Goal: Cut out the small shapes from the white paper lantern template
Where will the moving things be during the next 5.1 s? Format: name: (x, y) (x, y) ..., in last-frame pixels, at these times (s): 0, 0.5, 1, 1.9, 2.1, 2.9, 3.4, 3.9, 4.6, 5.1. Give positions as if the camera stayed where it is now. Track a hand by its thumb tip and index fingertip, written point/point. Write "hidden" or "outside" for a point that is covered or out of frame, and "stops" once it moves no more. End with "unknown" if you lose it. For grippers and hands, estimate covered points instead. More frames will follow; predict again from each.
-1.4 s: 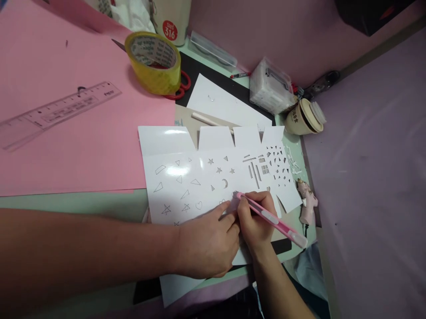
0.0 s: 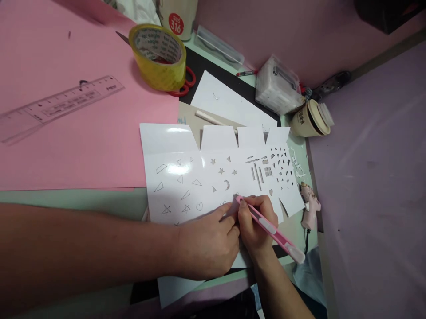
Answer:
pink craft knife: (270, 228) (270, 227) (270, 230) (272, 227) (274, 227) (275, 226) (276, 227) (277, 222) stops
left hand: (236, 254)/(233, 238) (235, 248)/(234, 237) (231, 248)/(231, 240) (230, 247)/(230, 239) (229, 247)/(229, 239) (231, 246)/(233, 237) (233, 246)/(235, 238) (231, 246)/(234, 240) (232, 247)/(235, 238) (233, 249)/(236, 239)
right hand: (243, 201)/(245, 206) (241, 204)/(245, 206) (243, 206)/(246, 207) (243, 206)/(245, 205) (243, 206)/(246, 206) (242, 205)/(245, 214) (244, 206)/(247, 214) (241, 204)/(246, 210) (248, 209)/(249, 215) (248, 210)/(252, 217)

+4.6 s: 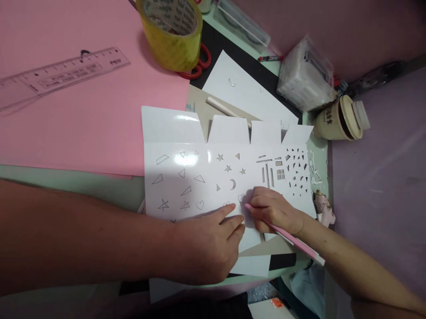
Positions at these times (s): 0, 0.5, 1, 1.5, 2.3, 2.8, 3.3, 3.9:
pink craft knife: (284, 233) (284, 231) (285, 229) (285, 227) (288, 227) (289, 228) (299, 234) (298, 220)
left hand: (231, 252)/(235, 242) (231, 254)/(235, 243) (233, 256)/(236, 244) (234, 257)/(236, 245) (234, 261)/(235, 248) (233, 257)/(235, 247) (239, 263)/(233, 246) (182, 206)/(123, 148)
right hand: (253, 213)/(254, 221) (253, 214)/(256, 222) (255, 211)/(263, 222) (255, 212)/(264, 222) (257, 211)/(268, 222) (255, 212)/(265, 222) (277, 208)/(284, 205) (274, 203)/(274, 199)

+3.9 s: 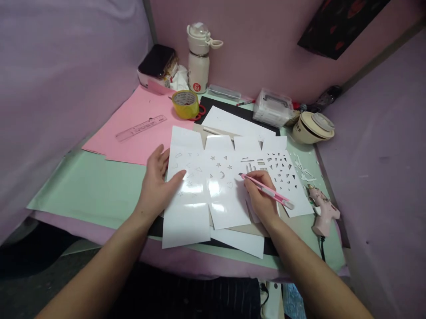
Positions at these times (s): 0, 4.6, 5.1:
pink craft knife: (267, 191) (252, 180) (248, 179)
white paper lantern template: (224, 183) (237, 172) (236, 171)
right hand: (247, 180)/(248, 178) (242, 162)/(239, 163) (237, 162)/(236, 167)

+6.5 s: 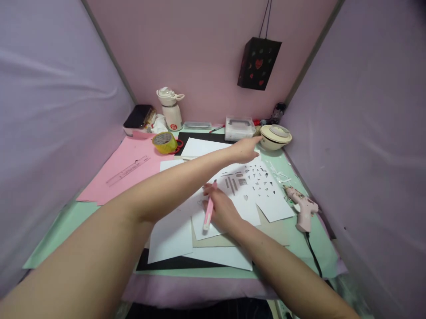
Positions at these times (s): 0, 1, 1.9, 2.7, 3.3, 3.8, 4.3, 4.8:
pink craft knife: (209, 211) (230, 172) (230, 200) (223, 205) stops
white paper lantern template: (216, 193) (206, 196) stops
right hand: (208, 199)/(204, 195) (214, 170)/(218, 169) (216, 193)/(217, 195) (213, 196)/(212, 198) stops

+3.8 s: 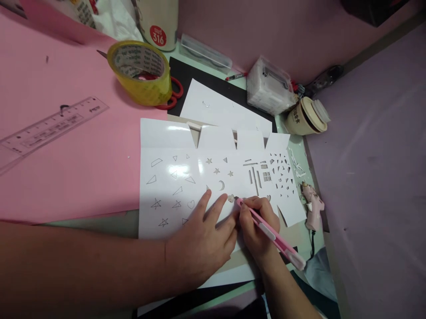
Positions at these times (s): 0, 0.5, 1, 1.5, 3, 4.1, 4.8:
pink craft knife: (270, 233) (270, 234) (271, 233) (269, 235) (267, 237) (265, 238) (265, 242)

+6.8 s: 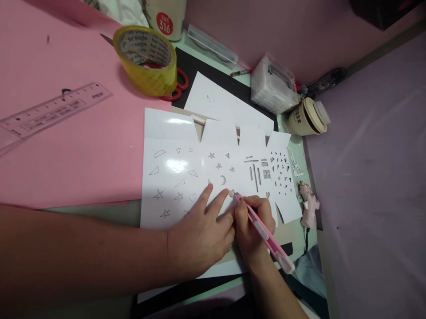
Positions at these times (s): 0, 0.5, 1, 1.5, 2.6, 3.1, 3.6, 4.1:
pink craft knife: (264, 232) (263, 231) (268, 232) (298, 208) (319, 216) (296, 220) (282, 202) (268, 184)
white paper lantern template: (221, 188) (221, 188) (221, 188) (221, 188) (232, 194) (230, 204) (229, 204) (229, 198)
left hand: (232, 245)/(233, 223) (232, 245)/(234, 222) (232, 245)/(235, 223) (230, 245)/(232, 228) (228, 264)/(233, 237) (228, 277)/(232, 243) (223, 282)/(234, 235) (224, 292)/(231, 239)
right hand: (241, 202)/(241, 204) (240, 203)/(242, 205) (242, 202)/(243, 209) (272, 198)/(271, 196) (300, 194)/(296, 187) (273, 206)/(269, 202) unknown

